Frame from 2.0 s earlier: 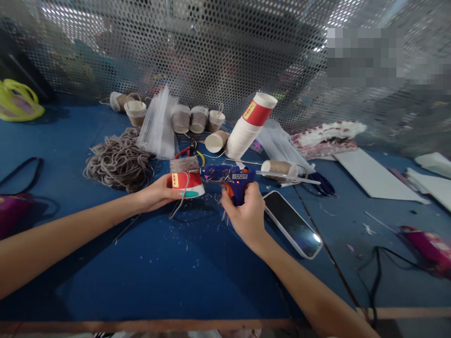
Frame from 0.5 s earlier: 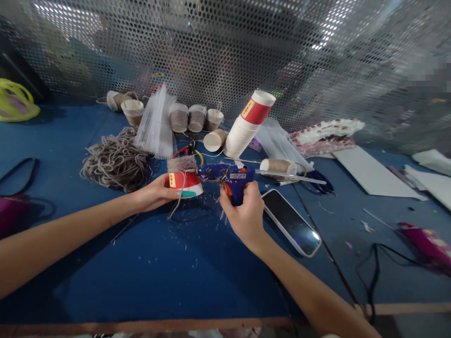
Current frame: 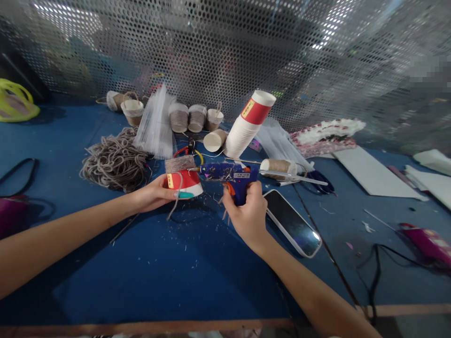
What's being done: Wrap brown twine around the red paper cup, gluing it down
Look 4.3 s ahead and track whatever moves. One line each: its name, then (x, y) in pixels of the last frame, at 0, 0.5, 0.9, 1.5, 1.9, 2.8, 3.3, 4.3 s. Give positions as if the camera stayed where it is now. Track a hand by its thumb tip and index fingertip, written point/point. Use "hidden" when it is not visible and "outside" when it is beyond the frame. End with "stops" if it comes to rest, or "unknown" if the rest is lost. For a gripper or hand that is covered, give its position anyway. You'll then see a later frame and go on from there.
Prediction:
brown twine strand: (180, 163) (179, 163) (179, 164) (178, 164) (177, 164) (195, 163) (199, 172) (199, 171)
left hand: (180, 196)/(192, 176) (178, 195)/(190, 177) (178, 196)/(190, 180) (177, 196)/(190, 179) (176, 197)/(189, 180) (182, 189)/(194, 173) (187, 190)/(191, 178) (180, 184)/(192, 176)
right hand: (225, 188)/(239, 189) (228, 188)/(241, 190) (228, 189)/(240, 190) (230, 187)/(242, 189) (231, 187)/(243, 188) (229, 180)/(252, 179) (205, 212)/(209, 210) (206, 218)/(209, 214)

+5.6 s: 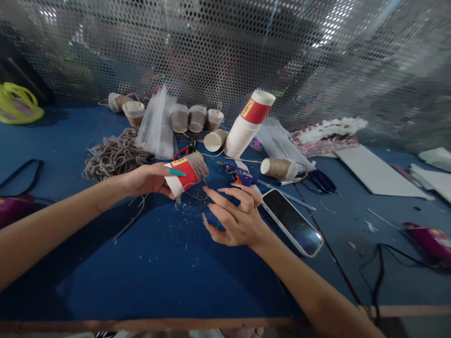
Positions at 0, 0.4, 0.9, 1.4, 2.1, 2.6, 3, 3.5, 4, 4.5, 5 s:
brown twine strand: (198, 166) (199, 169) (199, 168) (197, 161) (200, 166) (201, 167) (203, 166) (202, 167) (202, 166) (187, 150) (193, 165)
left hand: (177, 173)/(187, 177) (177, 172)/(190, 180) (172, 168)/(186, 180) (167, 156)/(189, 174) (172, 162)/(191, 182) (171, 162)/(190, 183) (173, 161)/(193, 178) (172, 160)/(194, 179) (172, 161)/(194, 179) (173, 172)/(190, 170) (185, 199)/(196, 179)
right hand: (207, 217)/(210, 213) (206, 216)/(210, 214) (211, 221)/(216, 222) (206, 217)/(207, 212) (210, 211)/(202, 184) (210, 207)/(202, 190) (215, 201)/(208, 187) (214, 204)/(204, 186) (213, 204)/(207, 186) (230, 189)/(234, 177) (210, 210)/(217, 170)

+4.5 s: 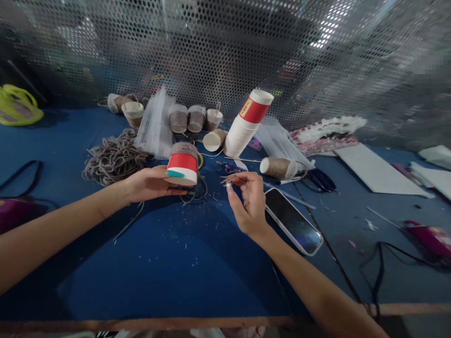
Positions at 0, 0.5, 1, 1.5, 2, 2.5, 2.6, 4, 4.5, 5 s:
red and white paper cup: (183, 165) (190, 177) (181, 176) stops
brown twine strand: (185, 150) (192, 164) (181, 167) (179, 168) (180, 165) (183, 163) stops
left hand: (172, 172)/(189, 169) (184, 198)/(195, 179) (186, 194)/(193, 174) (181, 191)/(189, 174) (183, 189)/(192, 175) (185, 186)/(191, 175) stops
right hand: (229, 188)/(233, 176) (209, 209)/(216, 169) (219, 193)/(226, 171) (230, 179)/(251, 183) (232, 175)/(245, 180) (222, 189)/(241, 185) (222, 189)/(242, 185) (227, 186)/(244, 185) stops

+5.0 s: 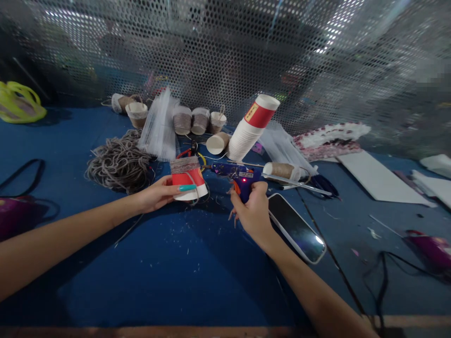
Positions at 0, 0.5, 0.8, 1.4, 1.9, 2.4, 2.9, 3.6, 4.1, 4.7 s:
red and white paper cup: (187, 178) (186, 175) (187, 187) (186, 188) (184, 187) (183, 187) (180, 181) (178, 176) (192, 189) (196, 184)
brown twine strand: (185, 164) (189, 161) (196, 176) (197, 177) (196, 178) (196, 177) (194, 174) (194, 170) (202, 175) (207, 172)
left hand: (186, 188)/(191, 180) (184, 183)/(190, 176) (182, 187)/(190, 191) (183, 183)/(191, 190) (179, 178)/(188, 188) (178, 171)/(189, 184) (174, 164)/(186, 180) (174, 157)/(188, 180) (177, 176)/(196, 188) (189, 183)/(201, 186)
right hand: (229, 188)/(249, 189) (234, 181)/(252, 182) (208, 215)/(220, 217) (206, 224)/(217, 227) (213, 226)/(219, 229) (206, 225)/(214, 227) (205, 226)/(209, 225) (209, 224)/(213, 226) (194, 226)/(229, 195) (198, 217)/(221, 225)

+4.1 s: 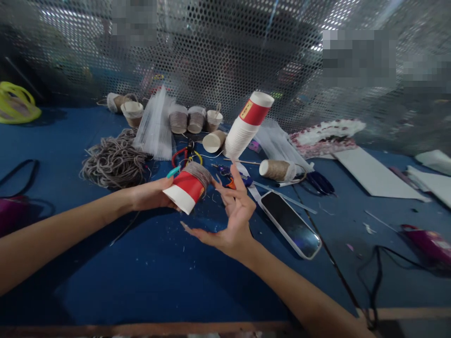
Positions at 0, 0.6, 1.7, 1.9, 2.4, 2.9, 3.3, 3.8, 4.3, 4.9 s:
red and white paper cup: (188, 187) (192, 181) (189, 183) (186, 177) (190, 189) (193, 193) (192, 196) (191, 197) (196, 184) (197, 194)
brown twine strand: (198, 173) (202, 169) (203, 176) (201, 170) (204, 178) (206, 184) (206, 189) (205, 189) (206, 172) (198, 179)
left hand: (173, 174)/(193, 186) (184, 181)/(197, 184) (180, 167)/(193, 182) (176, 164)/(190, 180) (180, 172)/(194, 185) (187, 182)/(195, 192) (188, 180)/(196, 191) (188, 183)/(193, 190) (186, 172)/(197, 183) (192, 215)/(205, 195)
right hand: (189, 223)/(223, 191) (194, 215)/(217, 222) (208, 218)/(215, 221) (208, 217)/(217, 221) (205, 222)/(212, 221) (213, 225)/(217, 226) (216, 224)/(222, 231) (212, 218)/(219, 223) (197, 217)/(226, 190) (198, 210)/(227, 196)

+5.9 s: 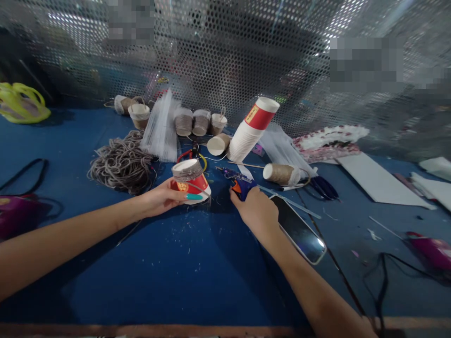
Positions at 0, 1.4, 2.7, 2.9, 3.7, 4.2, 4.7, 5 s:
blue hot glue gun: (240, 180) (239, 180) (242, 180) (243, 179) (245, 179) (250, 176) (242, 178) (248, 177)
left hand: (192, 197)/(197, 184) (189, 192)/(197, 180) (190, 188)/(197, 179) stops
right hand: (231, 189)/(247, 195) (227, 195)/(242, 189) (233, 194)/(246, 188) (232, 195)/(244, 186) (235, 193)/(247, 185) (235, 190)/(249, 186) (228, 193)/(242, 185) (233, 191)/(248, 185)

